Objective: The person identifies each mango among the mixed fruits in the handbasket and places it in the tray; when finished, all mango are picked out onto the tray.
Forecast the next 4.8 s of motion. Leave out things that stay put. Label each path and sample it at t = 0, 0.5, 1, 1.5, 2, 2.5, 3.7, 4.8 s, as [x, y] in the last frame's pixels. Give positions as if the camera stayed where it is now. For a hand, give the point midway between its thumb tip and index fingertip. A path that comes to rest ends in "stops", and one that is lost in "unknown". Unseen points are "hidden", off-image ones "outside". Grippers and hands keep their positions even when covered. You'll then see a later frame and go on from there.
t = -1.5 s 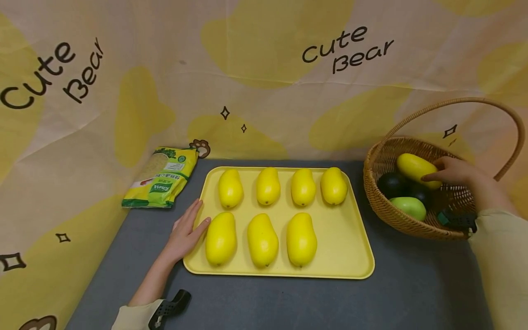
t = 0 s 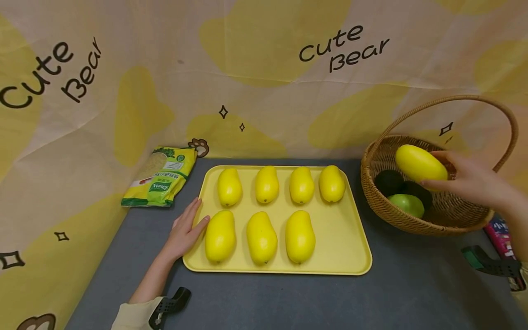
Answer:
yellow mango: [421, 164] [400, 178] [366, 214] [349, 234] [343, 249] [337, 242] [338, 239] [341, 239]
right hand: [422, 167] [399, 183] [366, 218] [351, 236] [343, 237] [335, 222] [330, 218] [331, 234]

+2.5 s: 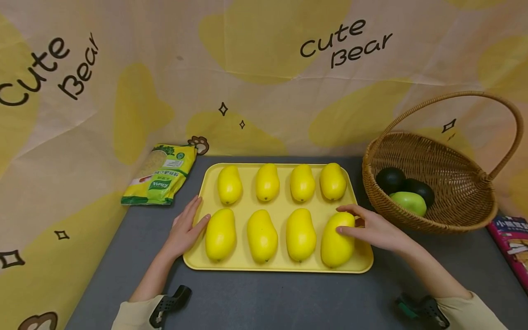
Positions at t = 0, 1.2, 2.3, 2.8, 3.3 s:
right hand: [336, 220] [332, 217] [333, 233] stops

